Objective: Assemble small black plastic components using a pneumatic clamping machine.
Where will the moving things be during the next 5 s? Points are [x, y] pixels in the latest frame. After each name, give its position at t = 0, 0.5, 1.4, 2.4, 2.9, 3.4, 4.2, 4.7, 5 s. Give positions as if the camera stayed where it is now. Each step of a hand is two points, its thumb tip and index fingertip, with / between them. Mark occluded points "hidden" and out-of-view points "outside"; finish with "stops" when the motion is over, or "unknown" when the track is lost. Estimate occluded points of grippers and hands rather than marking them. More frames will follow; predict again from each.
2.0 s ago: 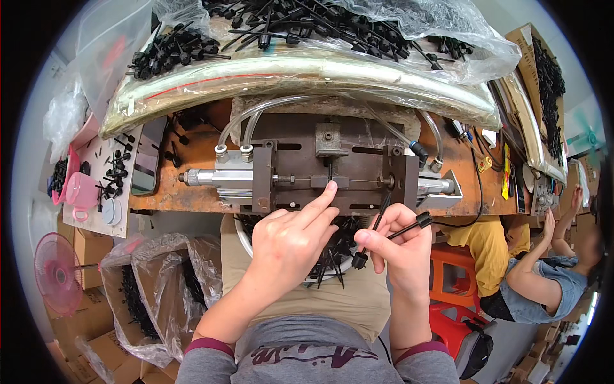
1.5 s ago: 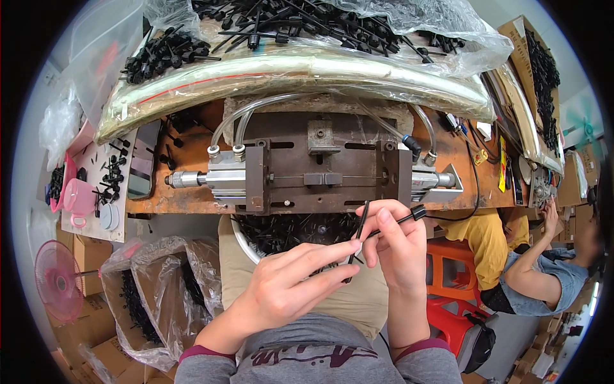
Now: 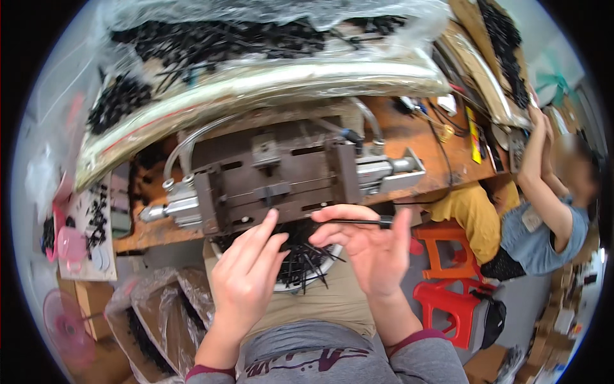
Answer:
black plastic stem: [270, 202] [275, 181] hidden hidden hidden hidden hidden hidden hidden
black plastic stem: [363, 222] [355, 238] [278, 185] hidden hidden hidden hidden hidden hidden
bunch of black plastic stems: hidden hidden hidden hidden [313, 46] [343, 29] [359, 26] [368, 4] [388, 12]
left hand: [282, 256]/[279, 239] [283, 237]/[282, 222] [293, 296]/[290, 275] [295, 296]/[291, 288] [296, 297]/[292, 291] [299, 298]/[295, 292] stops
right hand: [407, 207]/[328, 212] [350, 281]/[354, 239] [286, 242]/[292, 229] [278, 50]/[302, 27] [301, 55]/[316, 40] [326, 45]/[322, 28] [342, 38]/[358, 28] outside/[360, 5] outside/[380, 3]

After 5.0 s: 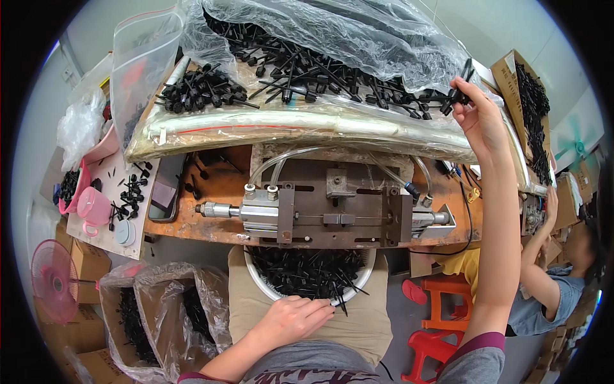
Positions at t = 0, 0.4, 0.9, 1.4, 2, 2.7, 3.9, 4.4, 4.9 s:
bunch of black plastic stems: [458, 92] [460, 110] [403, 251] [413, 250] [392, 262] [392, 266] [386, 267] [387, 276] hidden
black plastic stem: hidden hidden [355, 281] [338, 211] [339, 209] [343, 229] hidden hidden hidden
black plastic stem: hidden hidden hidden hidden hidden hidden [356, 274] [339, 210] [338, 228]
left hand: [328, 317]/[330, 310] [333, 298]/[337, 282] [334, 302]/[342, 275] [335, 263]/[339, 247] [336, 261]/[338, 247] [336, 279]/[344, 257] [348, 300]/[356, 285] [336, 260]/[340, 246] [353, 289]/[354, 272]
right hand: [460, 80]/[453, 82] [468, 100]/[458, 103] [411, 233]/[398, 241] [423, 238]/[411, 240] [377, 265]/[378, 264] [383, 258]/[376, 262] [377, 260]/[366, 261] [389, 259]/[364, 275] [376, 264]/[359, 276]

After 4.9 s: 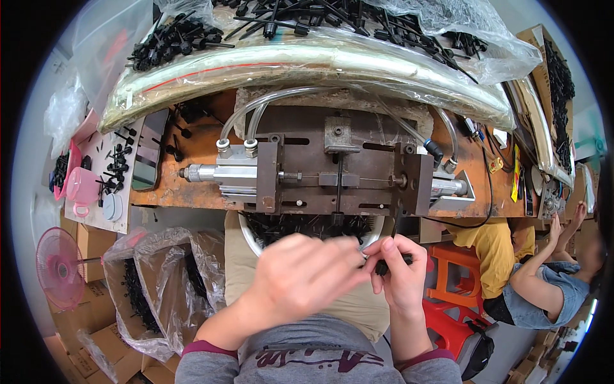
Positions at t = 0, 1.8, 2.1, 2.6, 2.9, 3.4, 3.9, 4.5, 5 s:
black plastic stem: [390, 252] [345, 174] [343, 169] [349, 188] hidden hidden hidden hidden hidden
left hand: [353, 270]/[356, 250] [318, 286]/[325, 273] [317, 291]/[324, 278] [300, 272]/[307, 242] [319, 294]/[342, 262] [321, 270]/[334, 247] [321, 241]/[329, 218] [253, 232]/[240, 217] [235, 223]/[229, 215]
right hand: [383, 239]/[362, 251] [342, 231]/[347, 219] [341, 227]/[344, 217] [363, 251]/[366, 239] [352, 280]/[360, 257] [337, 270]/[347, 242] [341, 250]/[358, 219] [385, 235]/[389, 225] [362, 236]/[366, 236]

